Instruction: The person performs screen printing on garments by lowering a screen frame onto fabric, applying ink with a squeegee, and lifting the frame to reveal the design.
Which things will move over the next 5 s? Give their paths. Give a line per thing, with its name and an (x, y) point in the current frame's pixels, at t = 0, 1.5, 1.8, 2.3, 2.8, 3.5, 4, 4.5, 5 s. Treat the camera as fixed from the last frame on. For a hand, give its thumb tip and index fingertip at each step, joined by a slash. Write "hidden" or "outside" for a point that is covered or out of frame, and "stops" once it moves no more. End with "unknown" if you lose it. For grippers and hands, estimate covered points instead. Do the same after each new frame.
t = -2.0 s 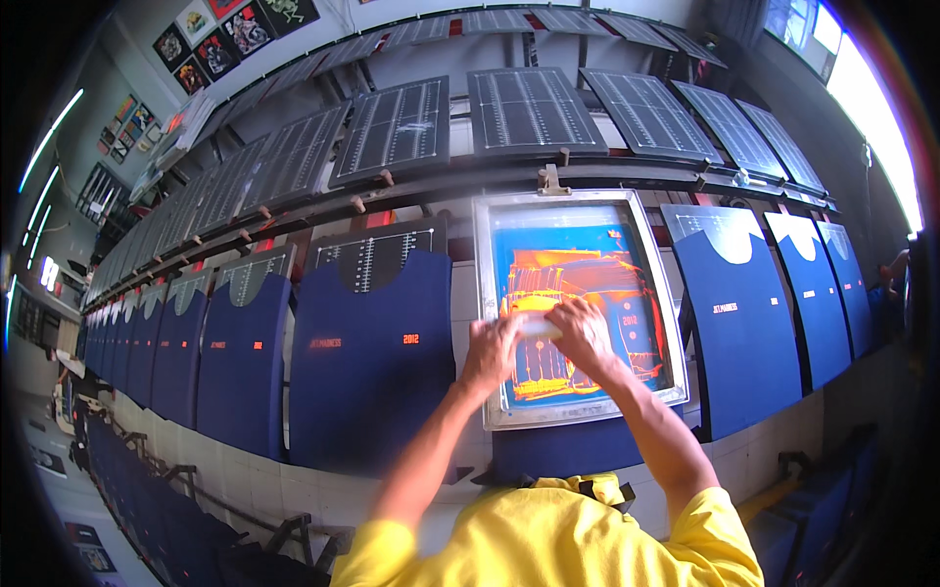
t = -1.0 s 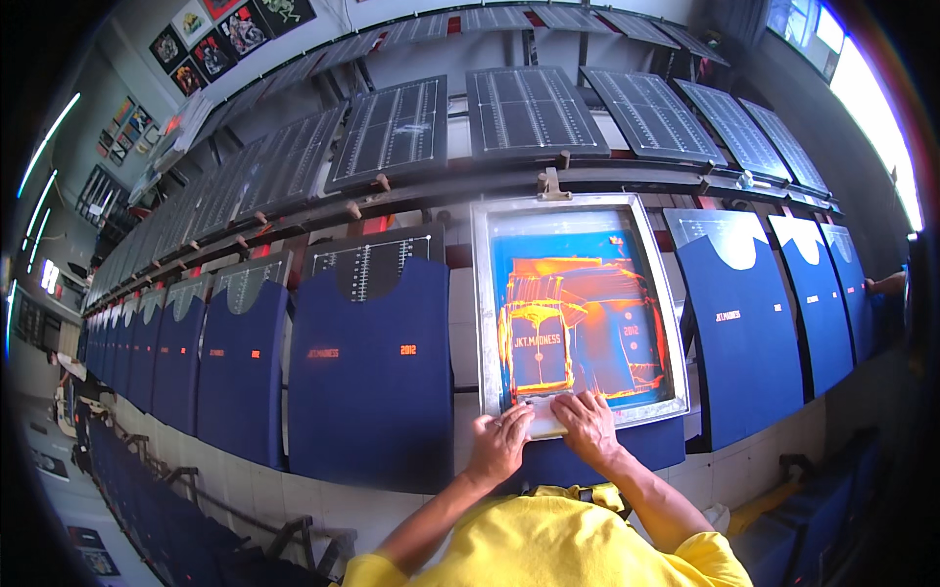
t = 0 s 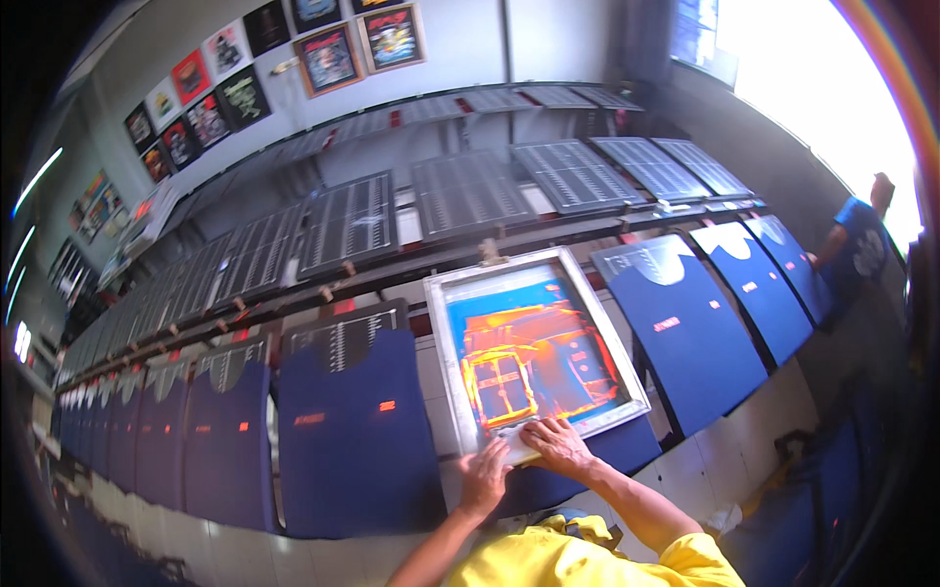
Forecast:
metal screen printing frame: (529, 349) (520, 354) (447, 380) (341, 406) (338, 398) (337, 396) (335, 396) (342, 392) (348, 391)
small metal squeegee: (517, 443) (296, 483) (296, 483) (296, 483) (296, 483) (296, 483) (292, 480) (286, 436) (292, 403)
left hand: (509, 464)/(508, 447) (448, 417)/(434, 408) (370, 441)/(367, 430) (279, 441)/(285, 435) (277, 428)/(284, 424) (280, 432)/(288, 430) (277, 482)/(288, 491) (328, 488)/(345, 501) (329, 495)/(338, 506)
right hand: (530, 462)/(522, 434) (639, 356)/(623, 351) (589, 388)/(571, 375) (456, 416)/(452, 403) (442, 402)/(445, 388) (434, 412)/(440, 396) (341, 499)/(324, 474) (333, 445)/(320, 429) (328, 410)/(322, 398)

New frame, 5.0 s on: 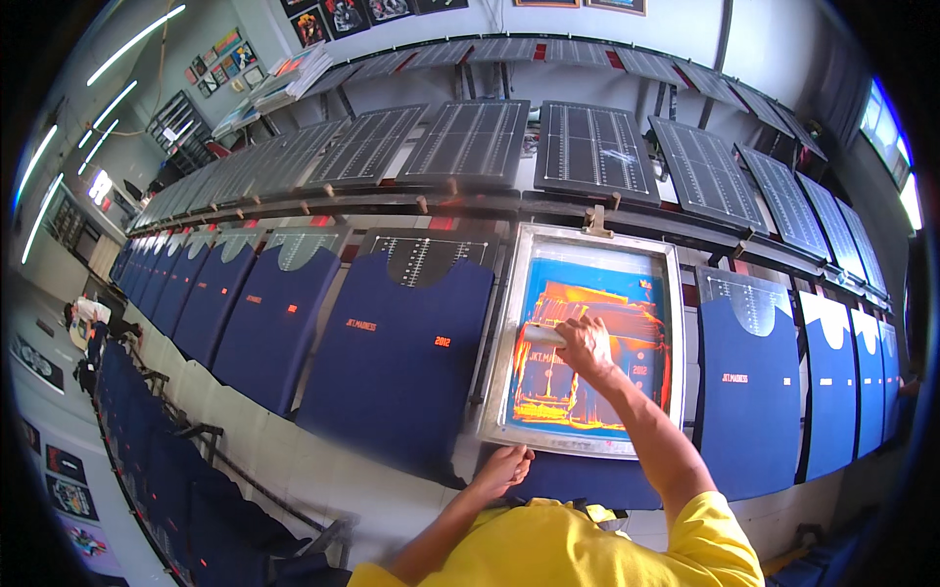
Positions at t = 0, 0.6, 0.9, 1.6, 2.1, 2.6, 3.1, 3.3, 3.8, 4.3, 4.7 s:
small metal squeegee: (546, 336) (544, 400) (537, 421) (540, 402) (552, 343) (545, 385) (559, 356) (545, 406) (542, 427) (347, 387) (347, 387)
left hand: (524, 444)/(531, 458) (525, 447)/(535, 458) (519, 431)/(530, 413) (523, 409)/(536, 392) (534, 354)/(544, 340) (527, 396)/(539, 378) (536, 363)/(549, 348) (529, 413)/(540, 399) (525, 447)/(534, 430) (493, 371)/(489, 359) (495, 368)/(492, 361)
right hand: (559, 349)/(559, 334) (563, 412)/(558, 395) (559, 436)/(551, 412) (562, 417)/(556, 396) (565, 359)/(564, 342) (566, 402)/(559, 384) (575, 369)/(573, 353) (565, 416)/(561, 400) (539, 457)/(554, 424) (670, 394)/(680, 383) (685, 394)/(684, 381)

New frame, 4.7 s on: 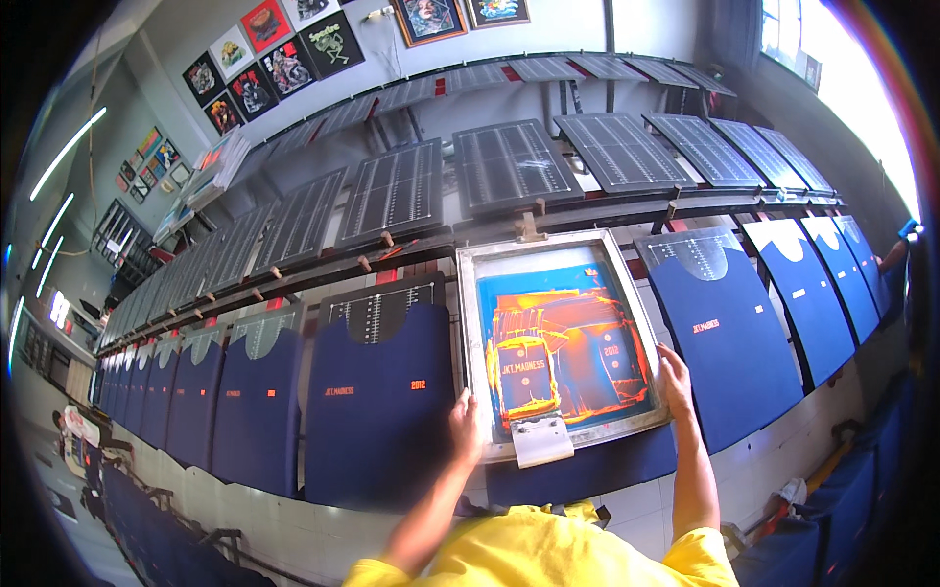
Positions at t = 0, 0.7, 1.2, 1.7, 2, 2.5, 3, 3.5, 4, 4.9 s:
metal screen printing frame: (558, 342) (451, 368) (371, 377) (374, 369) (373, 370) (376, 370) (364, 373) (368, 367) (368, 372) (358, 371)
small metal squeegee: (542, 440) (542, 440) (542, 440) (542, 440) (542, 440) (542, 440) (355, 447) (351, 384) (355, 365) (355, 438)
left hand: (475, 394)/(471, 390) (374, 422)/(375, 410) (309, 412)/(318, 407) (314, 402)/(321, 400) (312, 404)/(320, 401) (319, 404)/(322, 400) (326, 472)/(338, 471) (351, 459)/(368, 471) (343, 464)/(365, 476) (328, 450)/(327, 433)
right hand: (664, 357)/(659, 347) (609, 394)/(594, 370) (493, 401)/(494, 383) (490, 387)/(494, 374) (491, 389)/(494, 378) (467, 398)/(479, 380) (365, 467)/(349, 444) (362, 398)/(350, 382) (353, 376)/(363, 363) (363, 445)/(351, 433)

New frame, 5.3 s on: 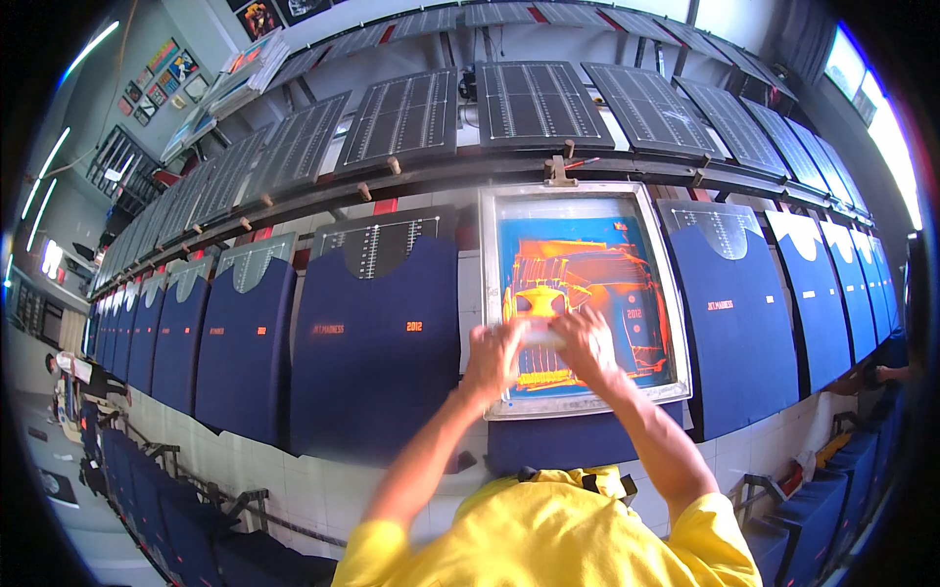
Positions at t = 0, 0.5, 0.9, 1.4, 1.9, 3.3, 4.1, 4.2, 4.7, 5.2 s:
small metal squeegee: (540, 330) (540, 307) (541, 389) (538, 293) (545, 396) (552, 410) stops
left hand: (516, 348)/(525, 328) (517, 321)/(528, 302) (520, 404)/(530, 381) (516, 299)/(524, 286) (526, 414)/(532, 396) (476, 354)/(472, 342) (479, 362)/(467, 349) (477, 360)/(464, 352) (474, 352)/(462, 347) (469, 355)/(458, 348)
right hand: (560, 345)/(554, 330) (557, 318)/(554, 307) (567, 395)/(557, 381) (554, 302)/(552, 289) (561, 411)/(554, 385) (677, 328)/(675, 335) (666, 332)/(662, 331) (666, 331)/(661, 330) (668, 325)/(664, 323) (667, 324)/(663, 322)

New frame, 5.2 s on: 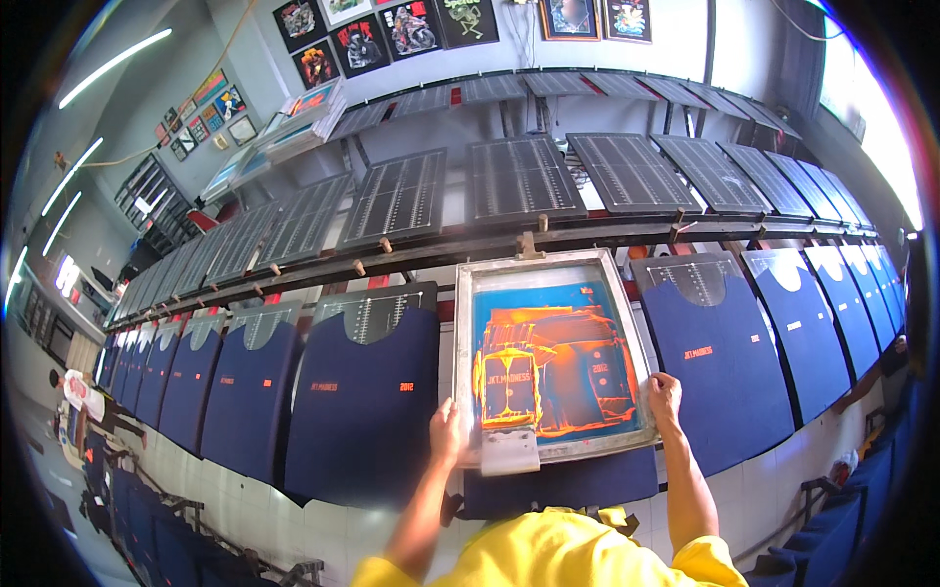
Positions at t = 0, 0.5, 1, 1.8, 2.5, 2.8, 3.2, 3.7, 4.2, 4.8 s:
small metal squeegee: (510, 451) (510, 451) (510, 451) (510, 451) (510, 451) (510, 451) (504, 439) (513, 367) (516, 346) (515, 429)
left hand: (455, 404)/(451, 398) (460, 404)/(455, 398) (444, 404)/(448, 399) (421, 411)/(426, 405) (434, 416)/(435, 406) (420, 421)/(421, 416) (477, 476)/(493, 485) (508, 463)/(517, 474) (505, 465)/(514, 476) (484, 459)/(485, 446)
right hand: (652, 378)/(650, 376) (647, 382)/(645, 381) (637, 384)/(636, 380) (628, 395)/(632, 379) (639, 392)/(639, 374) (576, 432)/(576, 408) (533, 457)/(520, 437) (534, 380)/(529, 362) (528, 353)/(529, 339) (536, 447)/(526, 424)

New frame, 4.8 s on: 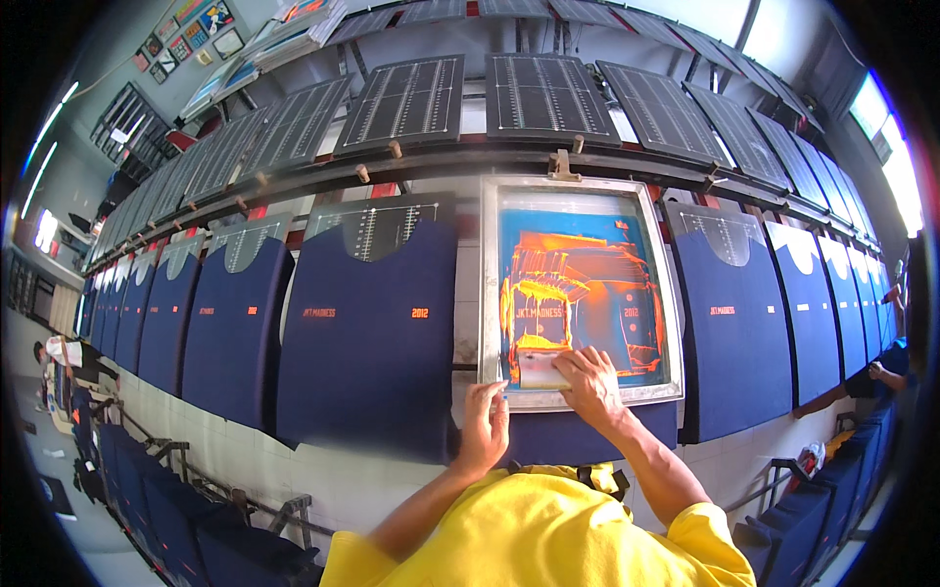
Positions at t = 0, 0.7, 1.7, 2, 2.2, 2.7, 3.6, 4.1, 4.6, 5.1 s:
metal screen printing frame: (577, 291) (577, 291) (577, 291) (577, 291) (577, 291) (574, 291) (487, 293) (370, 302) (374, 289) (370, 290)
small metal squeegee: (543, 370) (540, 327) (544, 358) (545, 392) (545, 393) (310, 387) stops
left hand: (513, 405)/(514, 389) (517, 338)/(527, 321) (526, 369)/(534, 350) (527, 416)/(534, 397) (521, 407)/(524, 393) (477, 342)/(471, 334) (373, 361)/(374, 346) (274, 341)/(297, 342) (277, 323)/(297, 320) (276, 328)/(297, 331)
right hand: (564, 391)/(558, 365) (561, 335)/(553, 322) (567, 368)/(559, 350) (549, 417)/(554, 382) (551, 421)/(560, 388) (674, 338)/(676, 330) (623, 357)/(622, 345) (498, 351)/(500, 339) (494, 336)/(496, 325) (489, 339)/(490, 332)

